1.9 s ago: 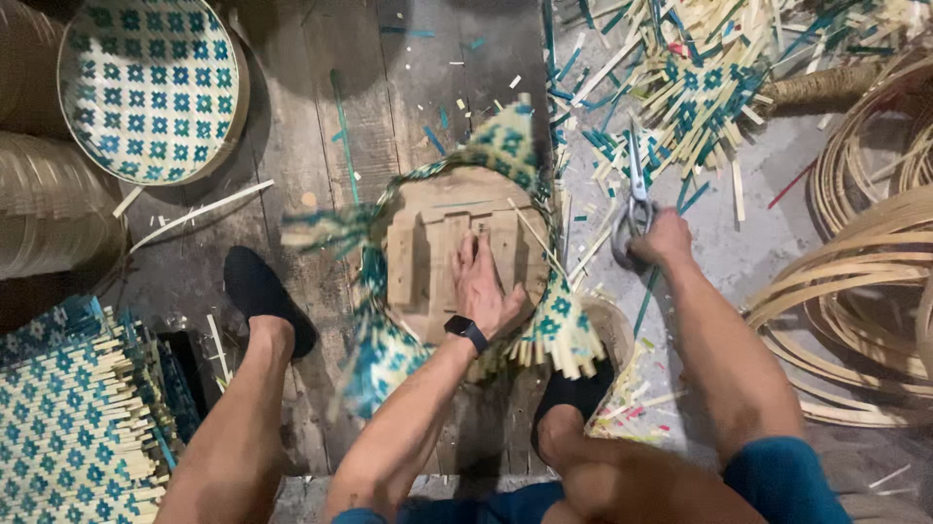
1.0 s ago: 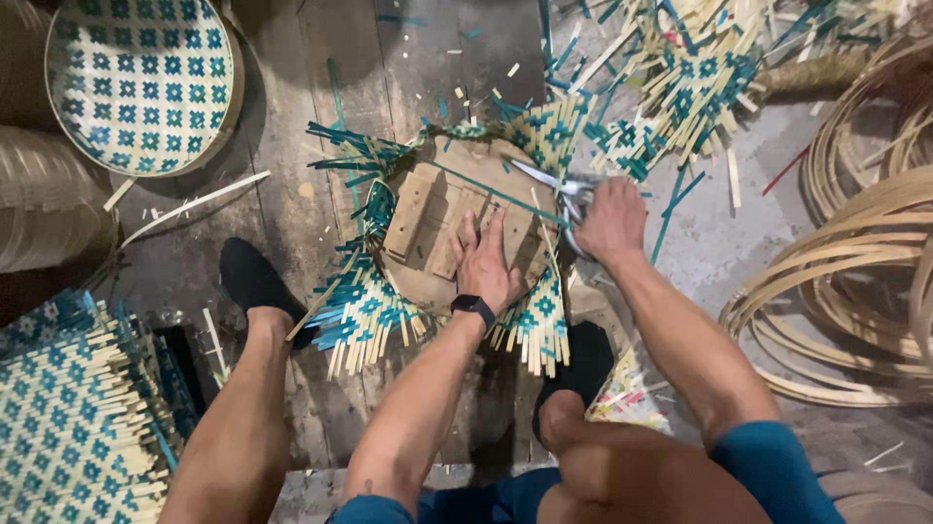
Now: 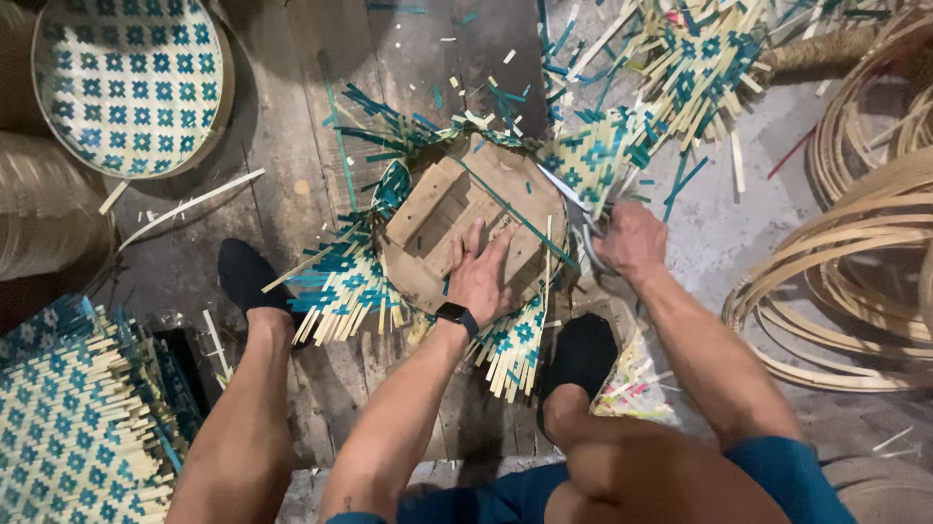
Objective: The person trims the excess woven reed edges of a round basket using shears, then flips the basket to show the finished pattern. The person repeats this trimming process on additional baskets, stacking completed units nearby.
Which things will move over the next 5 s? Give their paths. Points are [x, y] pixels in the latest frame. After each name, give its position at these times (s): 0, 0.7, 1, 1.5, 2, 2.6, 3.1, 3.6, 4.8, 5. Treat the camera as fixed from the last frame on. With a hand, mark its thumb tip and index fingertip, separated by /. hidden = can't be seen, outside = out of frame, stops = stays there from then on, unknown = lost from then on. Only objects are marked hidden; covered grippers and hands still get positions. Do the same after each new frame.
metal shears: [586, 211] [566, 176] [592, 187] [587, 194] [597, 196] [580, 223] [570, 216] [568, 200] [543, 186] [583, 201]
round wooden mold: [474, 227] [474, 237] [477, 246] [476, 251] [484, 247] [472, 251] [475, 256] [471, 260] stops
round teal-patterned woven basket: [472, 230] [471, 238] [474, 246] [475, 251] [481, 248] [471, 251] [473, 256] [471, 260] stops
left hand: [506, 292]/[511, 227] [489, 312]/[509, 248] [477, 305]/[512, 266] [460, 317]/[501, 287] [466, 307]/[494, 288] [535, 227]/[455, 214] [545, 261]/[467, 216] [539, 300]/[490, 229] [495, 336]/[509, 275] [478, 326]/[509, 285]
right hand: [592, 225]/[614, 222] [571, 198]/[599, 187] [596, 209]/[623, 192] [593, 208]/[613, 189] [601, 210]/[622, 186] [583, 206]/[580, 189] [576, 203]/[582, 187] [590, 210]/[599, 201] [575, 203]/[591, 185] [603, 217]/[611, 199]

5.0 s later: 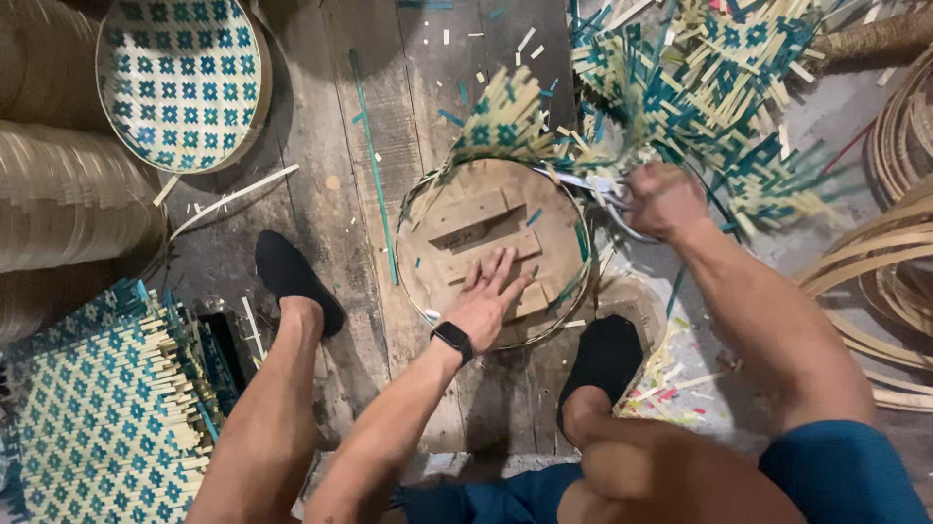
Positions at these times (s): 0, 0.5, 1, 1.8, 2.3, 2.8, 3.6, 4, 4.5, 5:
metal shears: [604, 188] [602, 190] [616, 198] [570, 175] [565, 176] [634, 145] [750, 94] [662, 206] [671, 229] [671, 229]
woven reed offcut strip: [714, 153] [714, 153] [714, 153] [714, 153] [714, 153] [698, 43] outside [722, 38] stops
left hand: [495, 313]/[526, 272] [496, 317]/[529, 290] [489, 322]/[524, 303] [483, 328]/[508, 313] [556, 257]/[518, 228] [560, 257]/[485, 221] [524, 250]/[480, 214] [489, 166]/[481, 155] [497, 168]/[487, 161] [416, 240]/[411, 243]
right hand: [624, 204]/[633, 185] [627, 206]/[642, 189] [631, 205]/[652, 183] [611, 188]/[619, 171] [591, 186]/[602, 163] outside/[759, 9] [718, 129]/[749, 139] [631, 240]/[647, 221] [572, 228]/[582, 229] [590, 267]/[596, 265]

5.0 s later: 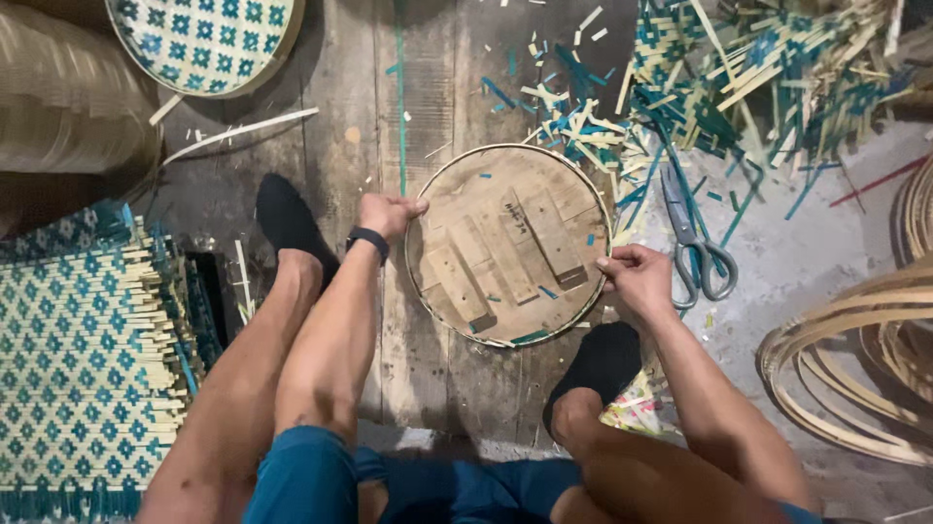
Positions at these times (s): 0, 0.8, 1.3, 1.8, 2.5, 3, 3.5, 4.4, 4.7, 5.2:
round wooden mold: [507, 245] [524, 194] [531, 197] [538, 207] [648, 275] [528, 179] stops
round teal-patterned woven basket: [507, 245] [525, 204] [527, 211] [435, 361] [378, 357] [490, 233] [534, 201] [71, 1] outside [167, 100]
left hand: [423, 206]/[417, 208] [458, 273]/[458, 282] [487, 292]/[487, 299] [458, 322]/[429, 287] [248, 176]/[260, 143] [359, 140]/[368, 148] [567, 329]/[570, 286] [240, 92]/[234, 54] [256, 92]/[247, 53] [200, 95]/[194, 57]
right hand: [602, 257]/[607, 255] [617, 247]/[626, 249] [612, 257]/[628, 253] [510, 274]/[531, 224] [685, 292]/[642, 259] [636, 256]/[612, 253] [599, 290]/[592, 287] [616, 296]/[605, 296] [610, 288]/[602, 292] [613, 285]/[604, 288]

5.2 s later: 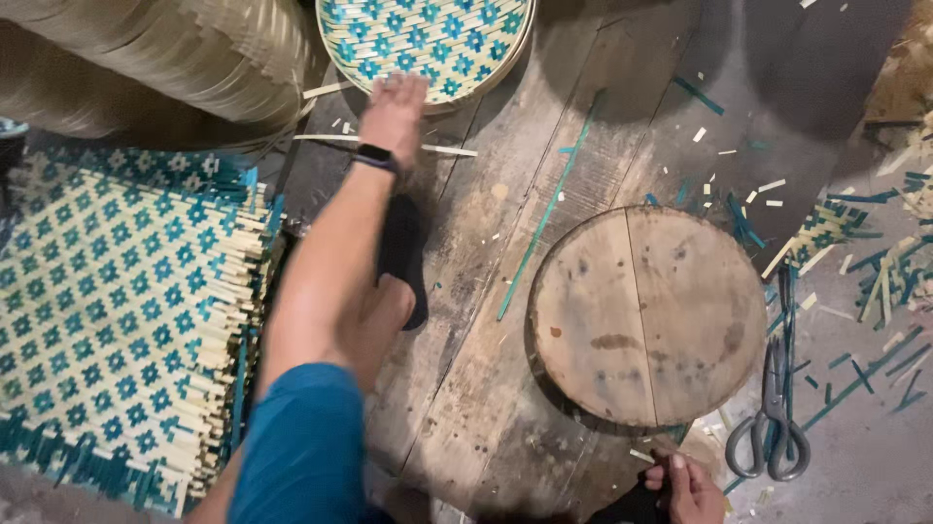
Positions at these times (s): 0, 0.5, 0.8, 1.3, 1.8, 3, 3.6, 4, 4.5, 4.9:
square teal-patterned woven mat: [117, 332] [127, 311] [101, 310] [7, 335] [604, 295] [636, 324] [651, 295] [666, 301] [693, 393] [693, 393]
left hand: [403, 113]/[420, 83] [261, 347]/[212, 327] [106, 359]/[113, 360] outside [439, 260]/[455, 260] [570, 408]/[639, 373] [580, 414]/[643, 367] [580, 412]/[642, 365] [801, 518]/[878, 523] outside
right hand: [678, 455]/[662, 450] [692, 432]/[658, 438] [682, 449]/[645, 443] [705, 440]/[700, 439] [747, 392]/[758, 361] [743, 391]/[744, 383] outside outside outside outside

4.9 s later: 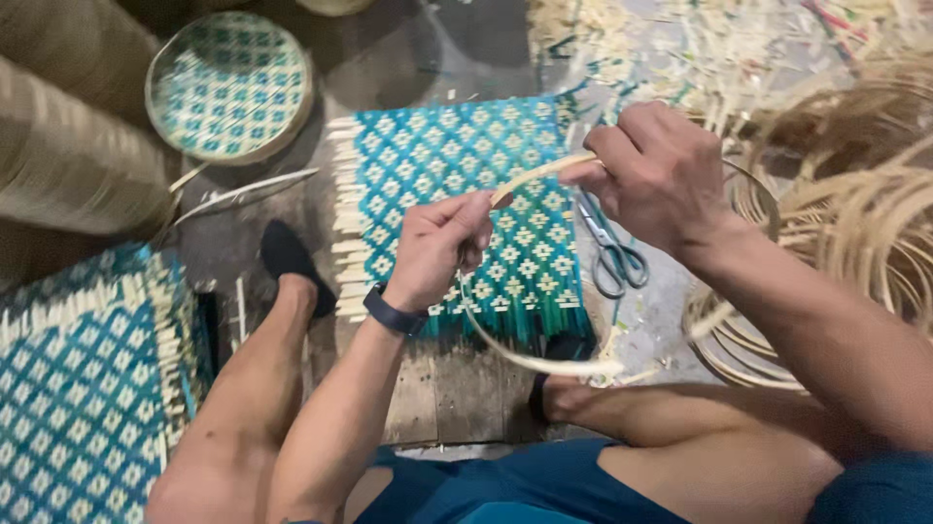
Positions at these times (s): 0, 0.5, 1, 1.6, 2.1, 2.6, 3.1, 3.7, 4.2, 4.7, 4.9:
thin bamboo hoop: [612, 262] [574, 310] [546, 270] [569, 289] [550, 260] [546, 223] [493, 132] [500, 230] [525, 241] [565, 270] [566, 251]
left hand: [479, 197]/[504, 202] [460, 158]/[463, 239] [455, 154]/[479, 226] [450, 157]/[462, 211] [439, 173]/[452, 220] [432, 189]/[455, 232] [324, 145]/[355, 175] [366, 165]/[371, 202] [415, 180]/[414, 220] [444, 173]/[450, 209] [441, 179]/[447, 217]
right hand: [561, 176]/[599, 152] [489, 231]/[513, 227] [485, 225]/[531, 193] [514, 173]/[574, 170] [547, 124]/[579, 157] [591, 93]/[592, 117] [656, 128]/[618, 129] [596, 110]/[616, 152] [542, 156]/[561, 132] [472, 178]/[528, 177] [495, 155]/[551, 159]

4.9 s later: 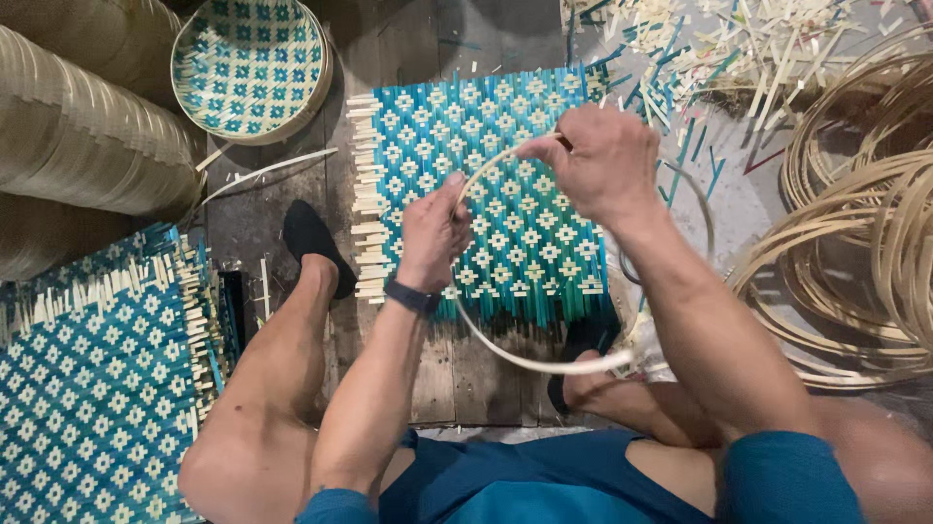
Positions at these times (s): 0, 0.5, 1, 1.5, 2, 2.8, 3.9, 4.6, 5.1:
thin bamboo hoop: [580, 255] [519, 118] [501, 153] [514, 171] [522, 228] [483, 187] [497, 216] [497, 207] [502, 204]
left hand: [455, 176]/[460, 214] [357, 173]/[399, 175] [354, 184]/[374, 213] [356, 155]/[382, 180] [406, 145]/[392, 179] [355, 137]/[365, 170] [413, 236]/[408, 229] [414, 234]/[408, 219] [420, 217]/[410, 206]
right hand: [510, 153]/[569, 158] [668, 94]/[636, 122] [645, 122]/[638, 95] [650, 124]/[636, 109] [634, 130]/[639, 156] [618, 128]/[604, 105] [585, 212]/[587, 189] [581, 202]/[585, 195] [592, 197]/[595, 198]

